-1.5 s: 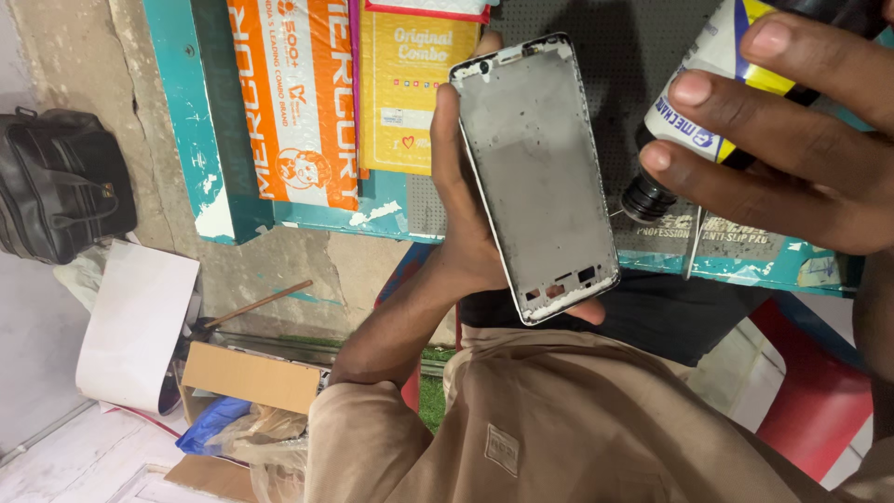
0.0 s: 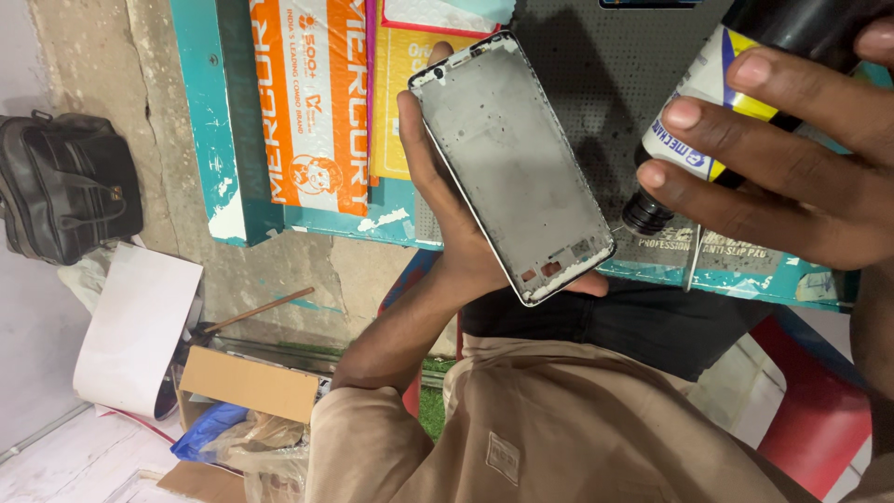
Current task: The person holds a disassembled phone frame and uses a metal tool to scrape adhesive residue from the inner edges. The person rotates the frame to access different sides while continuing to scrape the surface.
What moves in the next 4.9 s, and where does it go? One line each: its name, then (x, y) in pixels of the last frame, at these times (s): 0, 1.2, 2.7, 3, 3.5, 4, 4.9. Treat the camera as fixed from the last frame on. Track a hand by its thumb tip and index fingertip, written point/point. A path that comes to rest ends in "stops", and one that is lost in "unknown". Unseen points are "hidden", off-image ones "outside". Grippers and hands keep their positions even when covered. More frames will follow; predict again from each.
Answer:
white-edged phone frame: (511, 168) (606, 195) (679, 144) (677, 154) (668, 130) (631, 139) (651, 133)
black Mechanic solvent bottle: (738, 81) outside outside outside outside hidden hidden
metal tweezers: (694, 251) (694, 251) (694, 251) (694, 251) (694, 251) outside outside
left hand: (602, 286)/(405, 126) (626, 302)/(550, 104) (690, 280)/outside (687, 287)/(621, 12) (677, 267)/outside (642, 266)/outside (659, 257)/outside
right hand: (715, 164)/(665, 179) outside outside outside outside/(865, 78) (889, 173)/(884, 112) (813, 185)/(825, 140)

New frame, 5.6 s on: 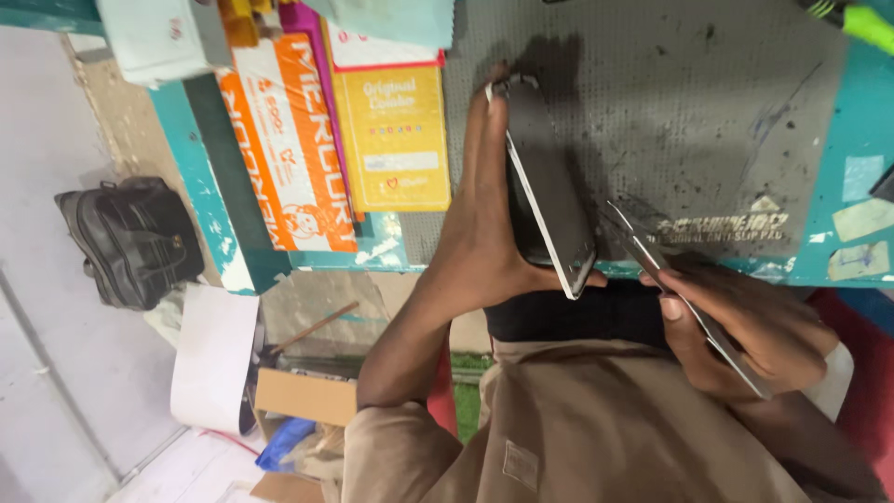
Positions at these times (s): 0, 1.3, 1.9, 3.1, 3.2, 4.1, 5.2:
white-edged phone frame: (545, 184) (530, 220) (524, 219) (528, 225) stops
metal tweezers: (687, 300) (631, 302) (612, 284) (612, 249) (607, 219) (610, 226) (638, 185)
left hand: (599, 281)/(489, 99) (574, 305)/(480, 160) (569, 307)/(480, 162) (570, 309)/(476, 167) stops
right hand: (660, 281)/(664, 261) (598, 298)/(602, 276) (588, 287)/(592, 265) (590, 263)/(589, 238) (578, 234)/(576, 209) (574, 228)/(573, 206) (594, 178)/(584, 160)

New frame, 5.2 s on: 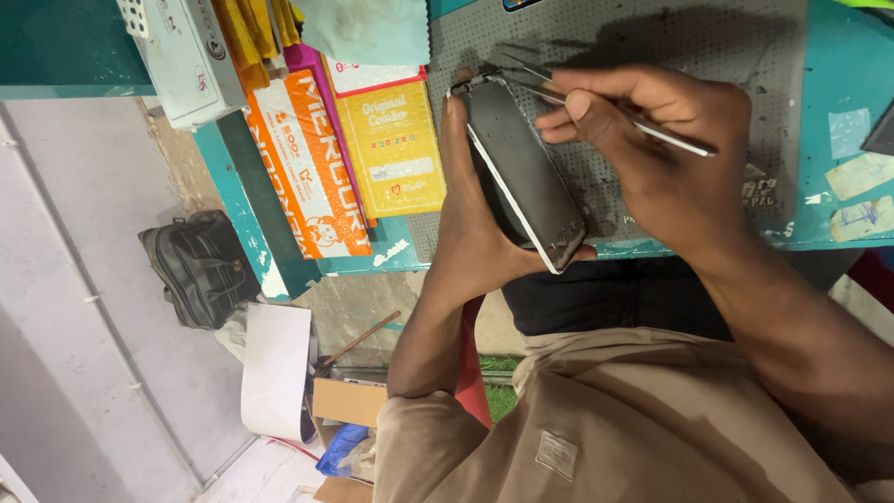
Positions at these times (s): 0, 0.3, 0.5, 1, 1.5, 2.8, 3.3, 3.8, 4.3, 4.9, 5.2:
metal tweezers: (605, 113) (598, 114) (600, 110) (605, 112) (607, 115) (594, 123) (585, 128) (590, 123) (589, 126) (596, 121) (595, 115)
right hand: (575, 103)/(560, 82) (572, 106)/(562, 87) (573, 108)/(562, 82) (576, 107)/(565, 79) (578, 107)/(567, 78) (568, 114)/(559, 84) (551, 127)/(552, 92) (561, 121)/(552, 83) (564, 120)/(551, 83) (568, 123)/(555, 82) (573, 117)/(565, 83)

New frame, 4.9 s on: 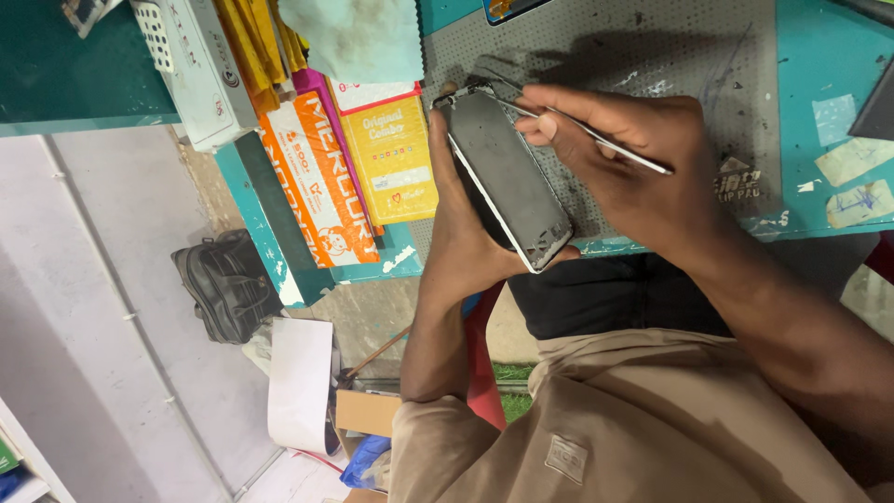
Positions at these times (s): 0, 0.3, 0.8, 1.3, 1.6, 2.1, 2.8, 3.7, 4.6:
white-edged phone frame: (506, 177) (506, 176) (504, 181) (505, 187) (502, 187) (503, 192) (476, 214) (473, 228) (512, 220)
metal tweezers: (578, 127) (577, 122) (640, 182) (673, 167) (692, 138) (759, 76) (633, 94) (617, 101) (673, 120)
left hand: (574, 259)/(429, 126) (574, 259)/(429, 123) (576, 263)/(431, 125) (572, 272)/(440, 124) (570, 274)/(439, 126) (570, 274)/(435, 126) (540, 315)/(394, 150) (535, 338)/(387, 169) (554, 312)/(480, 152)
right hand: (550, 131)/(536, 93) (555, 125)/(546, 93) (576, 164)/(579, 127) (578, 125)/(583, 97) (624, 89)/(612, 70) (694, 106)/(679, 61) (652, 195)/(656, 122) (629, 196)/(644, 118) (626, 168)/(643, 115)

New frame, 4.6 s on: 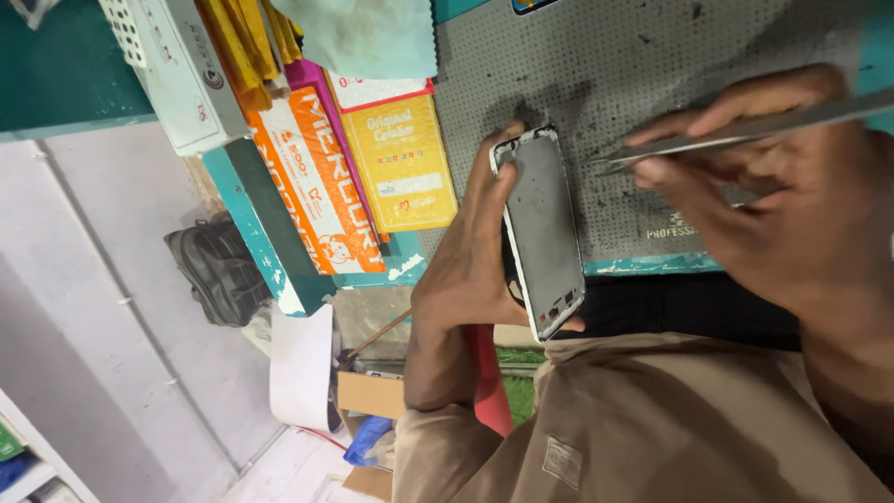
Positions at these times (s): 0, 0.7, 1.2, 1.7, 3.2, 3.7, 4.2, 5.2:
white-edged phone frame: (541, 232) (546, 233) (554, 228) (562, 227) (557, 230) stops
metal tweezers: (740, 133) (678, 271) (641, 246) (642, 247) (638, 244) (637, 246) (638, 245) (630, 249)
left hand: (579, 327)/(512, 160) (583, 327)/(514, 163) (601, 320)/(531, 146) (606, 321)/(534, 155) (602, 324)/(530, 161) stops
right hand: (674, 181)/(703, 124) (633, 257)/(633, 211) (614, 219)/(610, 186) (613, 227)/(612, 187) (608, 220)/(607, 184) (603, 220)/(605, 186) (606, 218)/(608, 182) (601, 230)/(602, 193)

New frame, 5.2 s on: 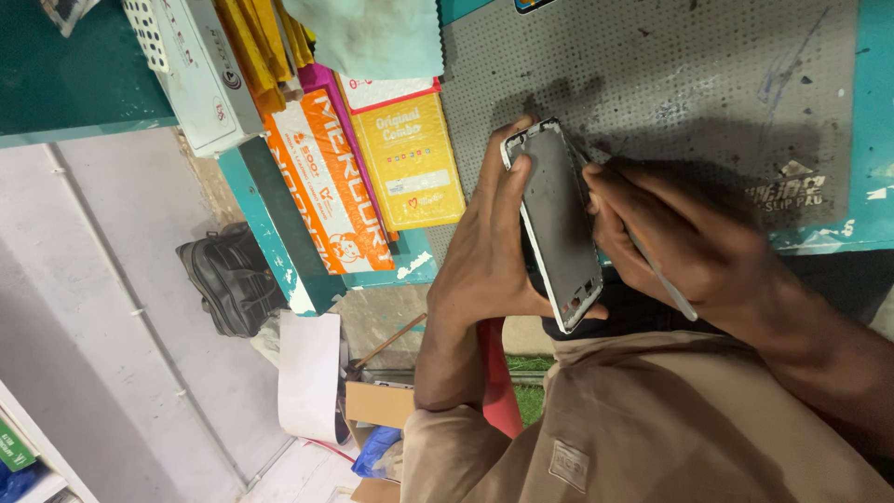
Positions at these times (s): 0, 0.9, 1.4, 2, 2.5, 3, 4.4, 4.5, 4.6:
metal tweezers: (633, 235) (631, 231) (631, 231) (636, 228) (642, 221) stops
right hand: (603, 218)/(602, 179) (607, 212)/(603, 175) (591, 211)/(592, 173) (603, 207)/(601, 167) (605, 203)/(604, 164) (602, 206)/(604, 167) (605, 201)/(602, 162) stops

